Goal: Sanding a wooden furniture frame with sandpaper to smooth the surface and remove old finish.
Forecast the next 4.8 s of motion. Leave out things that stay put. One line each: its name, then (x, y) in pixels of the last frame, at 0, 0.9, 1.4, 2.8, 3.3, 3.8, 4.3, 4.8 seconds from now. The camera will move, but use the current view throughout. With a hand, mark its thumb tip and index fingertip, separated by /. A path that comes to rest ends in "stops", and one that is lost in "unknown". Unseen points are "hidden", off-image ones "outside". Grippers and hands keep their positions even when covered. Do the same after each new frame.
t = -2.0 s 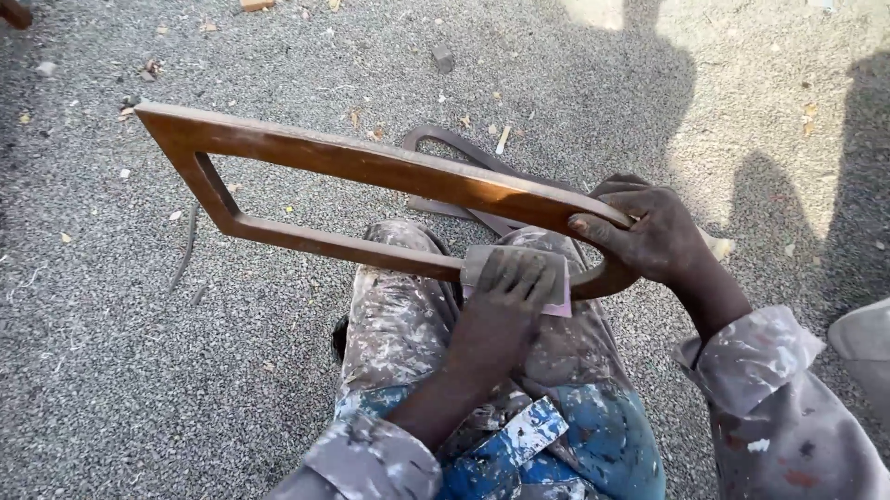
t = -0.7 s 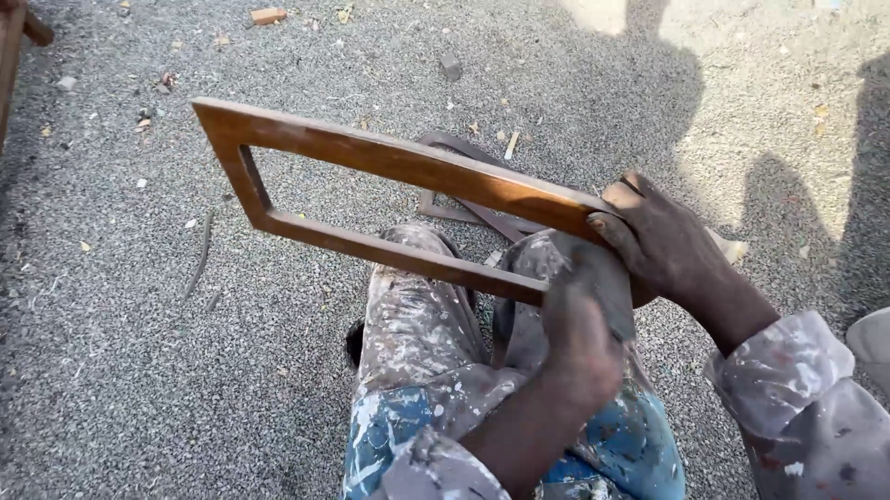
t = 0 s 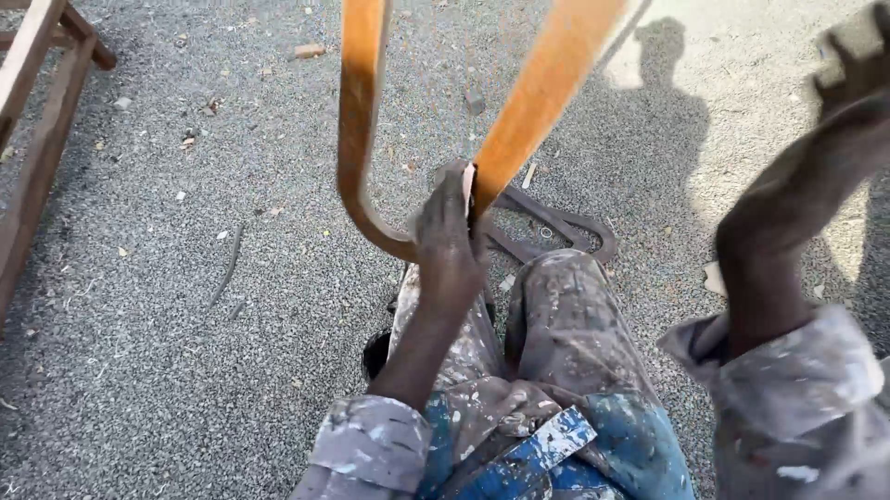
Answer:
brown wooden frame with one rounded end: (359, 62) (485, 178) (496, 219) (473, 209) (467, 214) (500, 215) (520, 203) (513, 217)
folded grey and pink sandpaper: (464, 192) (382, 271) (559, 274) (588, 281) (545, 276) (343, 287) (369, 276) (499, 297)
left hand: (478, 218)/(456, 176) (404, 309)/(422, 273) (582, 313)/(600, 292) (598, 314)/(637, 279) (557, 299)/(598, 271) (408, 303)/(394, 259) (424, 294)/(399, 251) (531, 321)/(533, 281)
right hand: (779, 143)/(744, 111) (667, 201)/(661, 209) (732, 237)/(676, 263) (711, 244)/(654, 250) (693, 237)/(641, 262) (717, 255)/(673, 269) (721, 248)/(680, 268) (557, 290)/(567, 262)

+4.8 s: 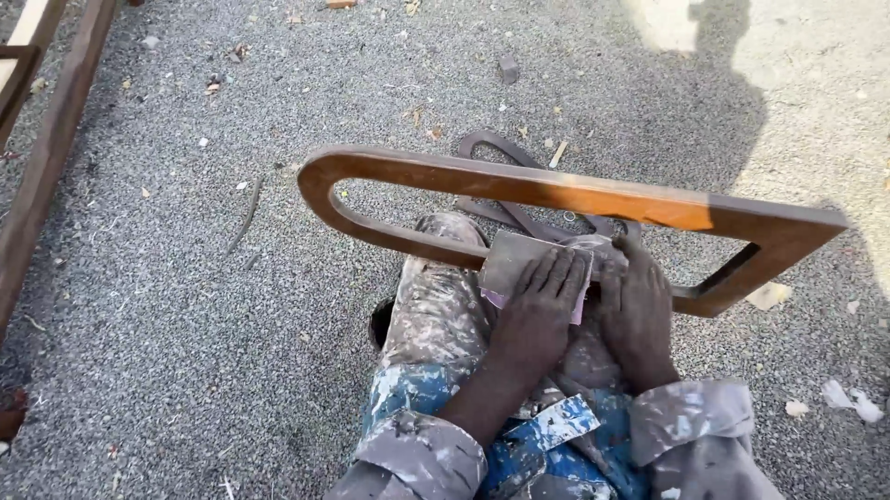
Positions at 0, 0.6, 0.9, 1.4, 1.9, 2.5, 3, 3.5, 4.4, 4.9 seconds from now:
brown wooden frame with one rounded end: (563, 192) (561, 183) (556, 187) (560, 169) (550, 180) (595, 190) (492, 167) (491, 162) (484, 154) (491, 164)
folded grey and pink sandpaper: (535, 275) (422, 253) (440, 265) (349, 219) (401, 240) (453, 246) (530, 269) (653, 254) (635, 264) (623, 282)
left hand: (567, 303)/(575, 263) (470, 277)/(459, 231) (478, 275)/(458, 234) (390, 236)/(388, 196) (432, 258)/(424, 214) (480, 276)/(495, 228) (571, 299)/(571, 246) (680, 244)/(694, 238) (681, 305)/(687, 240) (659, 328)/(665, 259)
right hand: (600, 275)/(615, 247) (591, 293)/(600, 270) (580, 293)/(592, 268) (492, 258)/(503, 234) (475, 264)/(481, 244) (724, 295)/(782, 311) (760, 173)/(725, 177) (752, 178)/(707, 177) (726, 172)/(724, 188) (741, 183)/(709, 182)

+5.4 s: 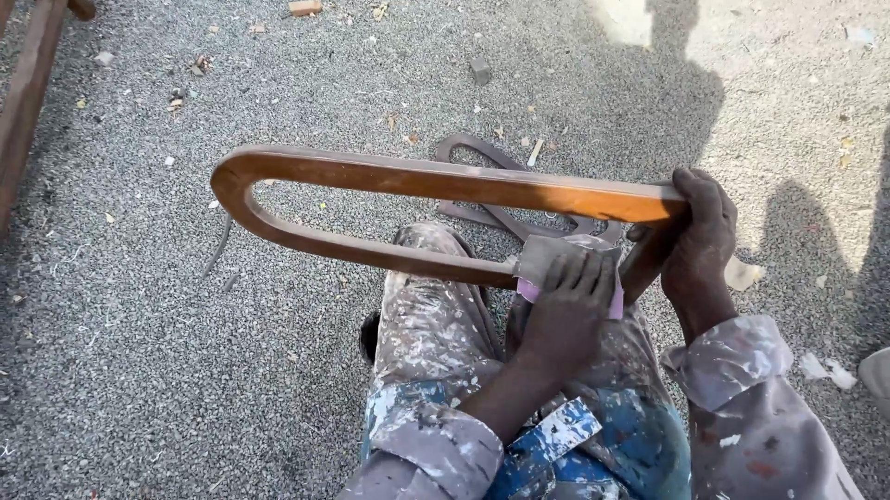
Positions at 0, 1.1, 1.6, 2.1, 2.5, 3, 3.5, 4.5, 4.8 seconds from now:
brown wooden frame with one rounded end: (452, 182) (458, 180) (461, 178) (464, 184) (458, 182) (460, 188) (456, 186) (486, 187) (469, 182)
folded grey and pink sandpaper: (569, 274) (608, 275) (537, 269) (575, 274) (569, 281) (623, 274) (636, 275) (553, 293) (527, 278)
left hand: (596, 312)/(606, 253) (635, 307)/(637, 251) (582, 320)/(561, 256) (613, 317)/(608, 259) (606, 327)/(608, 270) (668, 282)/(663, 224) (619, 297)/(603, 263) (604, 341)/(604, 282) (571, 315)/(573, 265)
right hand: (684, 177)/(672, 172) (692, 181)/(684, 176) (691, 184)/(673, 188) (695, 180)/(679, 188) (685, 188)/(667, 192) (690, 192)/(675, 170) (680, 193)/(669, 191) (767, 215)/(708, 220) (698, 201)/(684, 201)

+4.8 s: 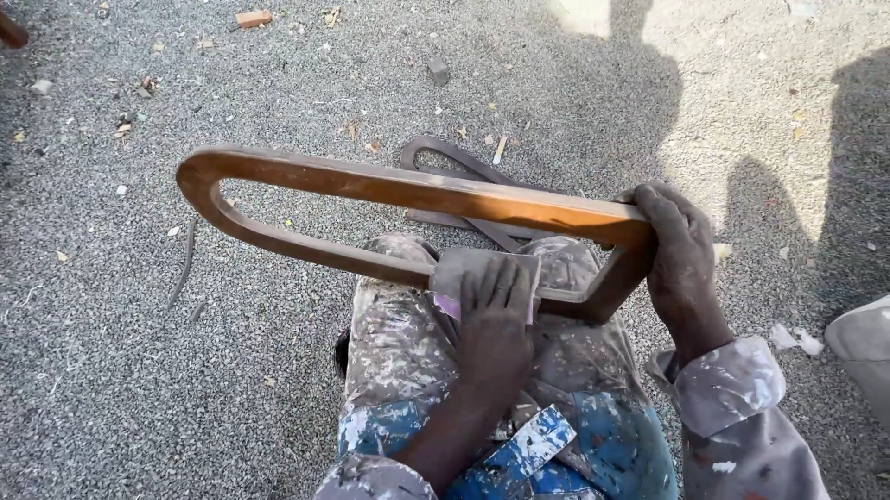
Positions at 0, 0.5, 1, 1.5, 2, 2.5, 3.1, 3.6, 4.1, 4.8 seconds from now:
brown wooden frame with one rounded end: (414, 190) (420, 182) (419, 186) (439, 176) (500, 380) (499, 372) (494, 375) (484, 369) (453, 378) (462, 361)
folded grey and pink sandpaper: (485, 283) (565, 288) (569, 282) (553, 290) (234, 263) (420, 253) (416, 253) (377, 247) (590, 267) (370, 240)
left hand: (532, 317)/(530, 266) (592, 285)/(598, 265) (605, 289)/(601, 249) (551, 326)/(558, 297) (279, 273)/(269, 248) (447, 285)/(447, 239) (431, 290)/(435, 248) (406, 272)/(400, 235) (619, 310)/(625, 275) (421, 269)/(408, 244)
right hand: (643, 195)/(630, 196) (641, 198)/(605, 190) (634, 193)/(608, 187) (642, 185)/(623, 211) (599, 248)/(611, 252) (475, 266)/(478, 243) (504, 279)/(511, 245) (573, 282)/(577, 249) (656, 261)/(624, 283) (635, 259)/(623, 279)

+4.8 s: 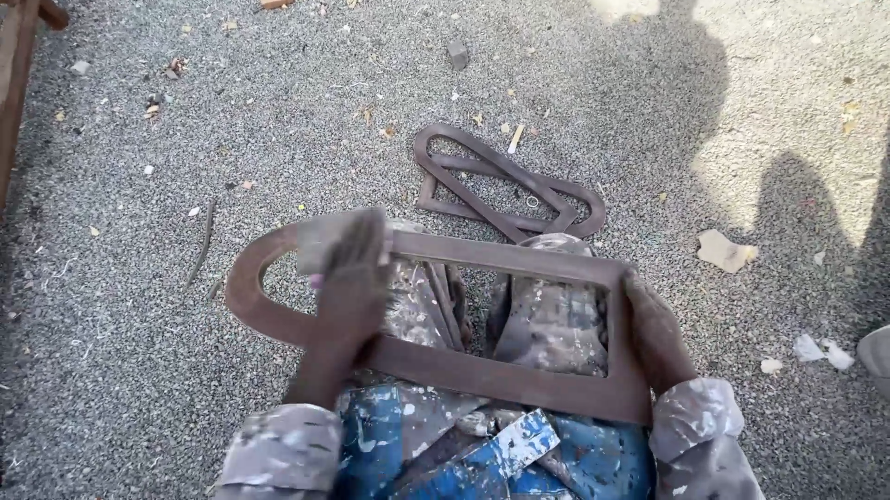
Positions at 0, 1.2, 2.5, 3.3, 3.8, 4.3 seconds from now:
brown wooden frame with one rounded end: (438, 368) (428, 377) (439, 368) (437, 357) (462, 348) (451, 346)
folded grey and pink sandpaper: (343, 244) (411, 269) (619, 258) (618, 275) (293, 296) (279, 311)
left hand: (396, 273)/(384, 247) (429, 311)/(453, 277) (643, 322)/(660, 284) (642, 353)/(658, 304) (348, 325)/(345, 285) (325, 344)/(323, 302)
right hand: (619, 267)/(610, 285) (574, 264)/(583, 255) (681, 320)/(643, 320) (725, 309)/(625, 294) (520, 369)/(526, 341) (581, 412)/(580, 356)

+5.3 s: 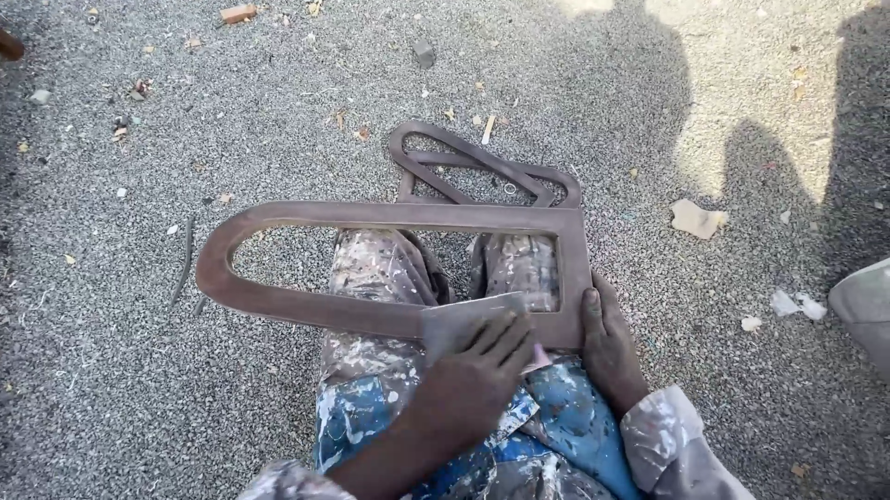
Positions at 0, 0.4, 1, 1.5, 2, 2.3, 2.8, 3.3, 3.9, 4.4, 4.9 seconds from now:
brown wooden frame with one rounded end: (389, 319) (384, 319) (395, 309) (427, 312) (441, 308) (435, 308) (435, 306) (471, 313) (494, 304) (489, 296) (501, 291)
folded grey and pink sandpaper: (481, 331) (540, 324) (430, 302) (324, 308) (403, 315) (460, 317) (437, 306) (231, 274) (271, 316) (284, 262) (297, 226)
left hand: (522, 379)/(528, 335) (558, 379)/(585, 342) (461, 353)/(470, 299) (353, 332)/(354, 292) (408, 366)/(430, 336) (459, 361)/(482, 342) (448, 355)/(464, 313) (236, 283)/(234, 261) (308, 335)/(303, 291) (316, 281)/(316, 244) (323, 245)/(325, 214)
right hand: (593, 294)/(590, 272) (618, 276)/(571, 265) (567, 287)/(582, 246) (431, 331)/(444, 290) (516, 340)/(508, 289) (525, 350)/(516, 303) (498, 341)/(506, 294) (547, 349)/(537, 298) (326, 320)/(331, 276) (319, 328)/(328, 277) (319, 319)/(328, 274)

